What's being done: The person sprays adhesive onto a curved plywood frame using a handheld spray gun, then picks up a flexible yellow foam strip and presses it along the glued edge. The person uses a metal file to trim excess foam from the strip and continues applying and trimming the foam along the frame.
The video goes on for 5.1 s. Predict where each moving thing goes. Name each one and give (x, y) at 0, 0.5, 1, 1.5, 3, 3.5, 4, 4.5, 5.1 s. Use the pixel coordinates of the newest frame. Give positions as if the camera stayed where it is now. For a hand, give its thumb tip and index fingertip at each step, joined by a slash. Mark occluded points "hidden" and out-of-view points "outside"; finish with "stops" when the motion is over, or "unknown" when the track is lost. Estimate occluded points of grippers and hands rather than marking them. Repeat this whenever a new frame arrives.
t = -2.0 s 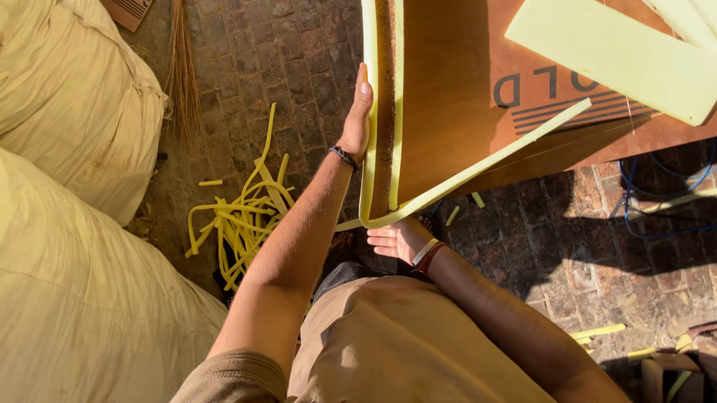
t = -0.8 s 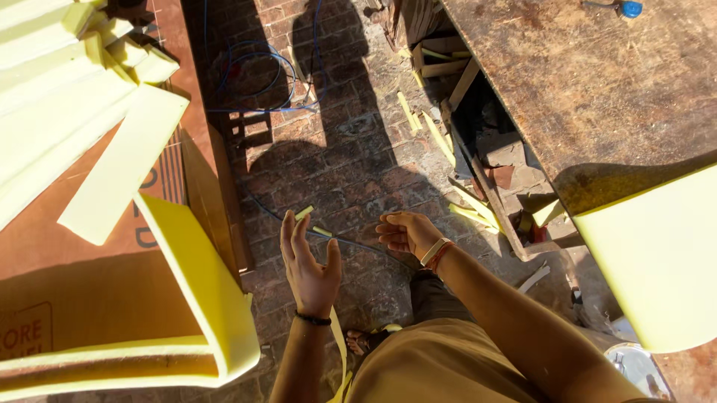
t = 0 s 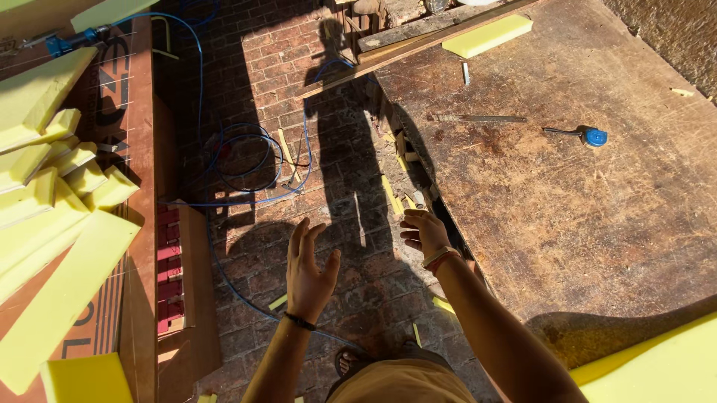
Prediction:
long flat metal file blade: (476, 118) (476, 118) (446, 94) (185, 236) outside outside outside outside outside
rectangular yellow foam end piece: (87, 381) (87, 381) (87, 381) (87, 381) (114, 334) (150, 310) (141, 338) (139, 357) (131, 368)
left hand: (335, 252)/(322, 226) (345, 194)/(337, 177) (327, 187)/(317, 176) (237, 281)/(228, 278) outside (152, 397)/(138, 398) outside outside outside
right hand: (410, 215)/(406, 210) (414, 121)/(425, 105) (406, 123)/(411, 125) (250, 255)/(241, 250) outside outside outside outside outside

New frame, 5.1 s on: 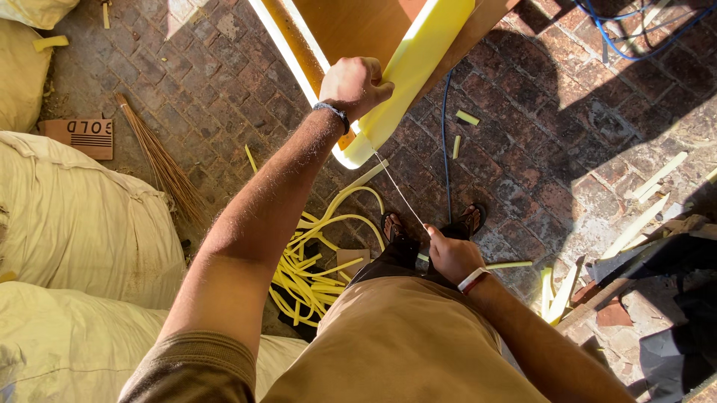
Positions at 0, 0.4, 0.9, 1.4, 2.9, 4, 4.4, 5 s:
long flat metal file blade: (403, 198) (448, 180) (423, 53) outside outside outside (265, 19) (309, 69)
rectangular yellow foam end piece: (420, 56) (477, 16) outside hidden hidden hidden hidden hidden
thin yellow foam strip: hidden hidden hidden outside outside outside (252, 49) (234, 28)
left hand: (388, 86)/(374, 85) (456, 42)/(441, 41) (308, 32)/(286, 20) outside outside (253, 71)/(259, 70) (287, 123)/(287, 127) (296, 141)/(295, 154)
right hand: (426, 233)/(420, 214) (467, 233)/(466, 216) (444, 133)/(436, 131) outside outside (307, 31)/(292, 12) (329, 52)/(312, 35) (359, 75)/(337, 62)

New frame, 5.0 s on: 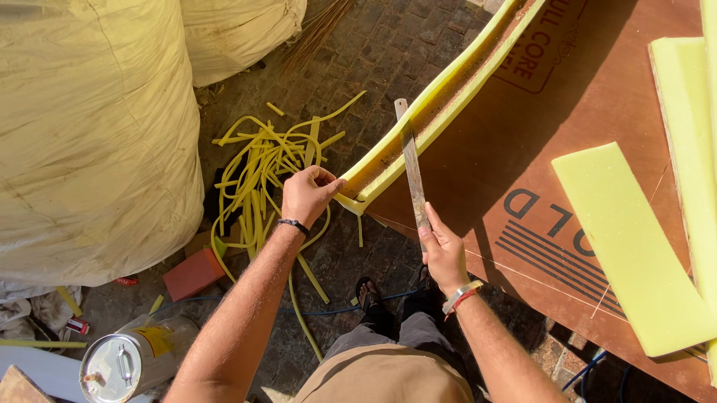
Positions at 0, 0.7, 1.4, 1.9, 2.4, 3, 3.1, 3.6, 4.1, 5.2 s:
long flat metal file blade: (412, 174) (386, 196) (349, 194) (379, 207) (519, 70) (553, 79) (547, 71) outside outside outside
thin yellow foam strip: (431, 92) (426, 84) (416, 88) (410, 71) (400, 55) (412, 71) (434, 78) hidden hidden hidden
left hand: (342, 183)/(331, 184) (327, 182)/(324, 185) (322, 181)/(319, 184) (301, 142)/(295, 145) (289, 86)/(289, 77) (375, 78)/(377, 41) (395, 94)/(406, 67) outside outside outside
right hand: (419, 221)/(427, 196) (414, 236)/(408, 210) (399, 231)/(385, 210) (443, 235)/(424, 215) (469, 139)/(468, 138) (498, 148)/(503, 142) (503, 138)/(511, 129) outside outside outside

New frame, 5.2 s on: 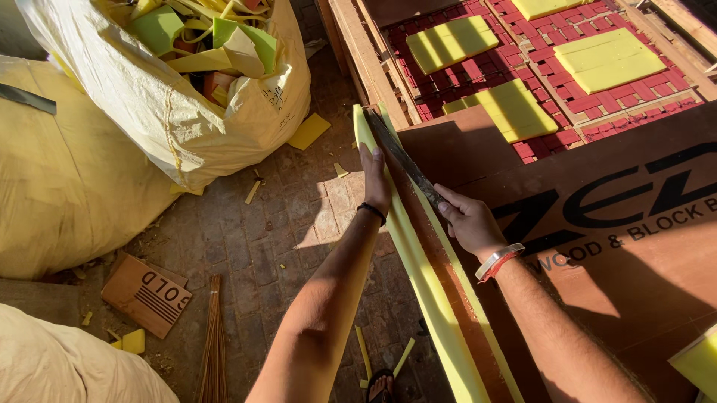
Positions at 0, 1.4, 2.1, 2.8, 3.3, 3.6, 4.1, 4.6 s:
long flat metal file blade: (406, 162) (397, 174) (424, 229) (478, 338) (478, 357) outside outside outside
thin yellow foam strip: (409, 235) (409, 235) (409, 235) (409, 235) (409, 235) (409, 235) (456, 389) outside
left hand: (377, 148)/(360, 142) (373, 167)/(365, 155) (402, 232)/(397, 217) (431, 311)/(415, 280) (455, 374)/(436, 336) (463, 397)/(442, 355) outside outside
right hand: (434, 197)/(429, 177) (437, 228)/(433, 209) (470, 283)/(462, 263) (513, 386)/(502, 358) outside/(515, 398) outside outside outside

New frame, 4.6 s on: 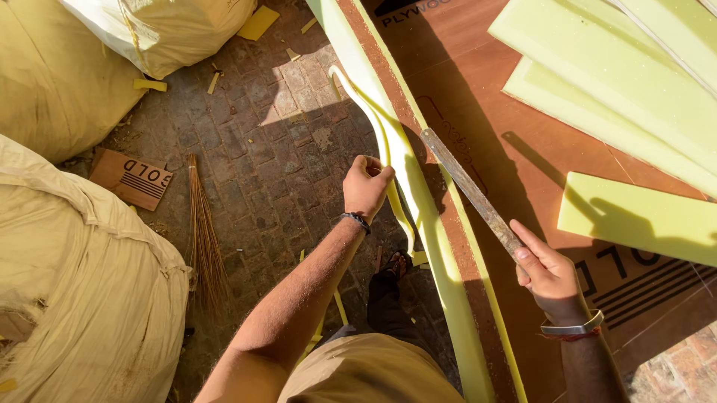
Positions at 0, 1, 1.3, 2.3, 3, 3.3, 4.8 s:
long flat metal file blade: (476, 196) outside outside outside outside outside outside
thin yellow foam strip: (381, 143) (342, 273) stops
left hand: (390, 171)/(380, 168) (431, 285)/(427, 268) (588, 368)/(590, 351) (626, 363)/(631, 359) (633, 360)/(637, 352) (599, 339)/(605, 332) outside
right hand: (518, 255)/(516, 228) outside outside outside outside outside outside

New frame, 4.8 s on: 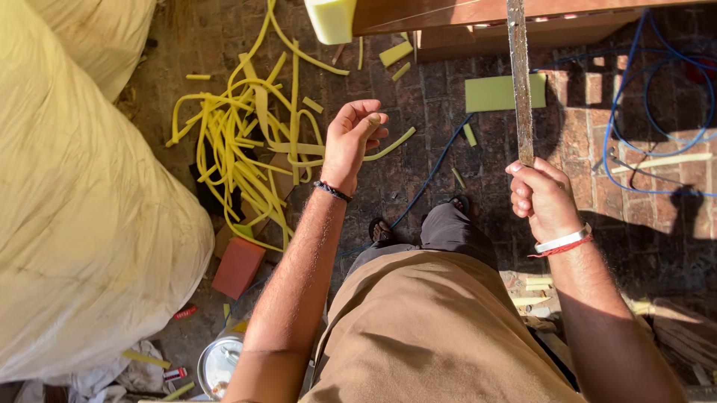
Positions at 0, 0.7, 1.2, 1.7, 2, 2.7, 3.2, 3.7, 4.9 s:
long flat metal file blade: (520, 84) (406, 78) (337, 78) (358, 60) (415, 27) (489, 50) (462, 48) outside hidden
left hand: (375, 116)/(377, 107) (270, 169)/(270, 160) (259, 170)/(257, 161) (252, 173)/(251, 166) (290, 113)/(297, 126) (362, 32)/outside (354, 49)/(315, 4) (509, 54)/(549, 81) outside
right hand: (515, 169)/(514, 174) (445, 157)/(449, 166) (387, 138)/(391, 142) (402, 125)/(405, 131) (436, 110)/(440, 116) (481, 136)/(479, 137) (461, 104)/(463, 97) (510, 127)/(539, 69) (711, 368)/(702, 365)

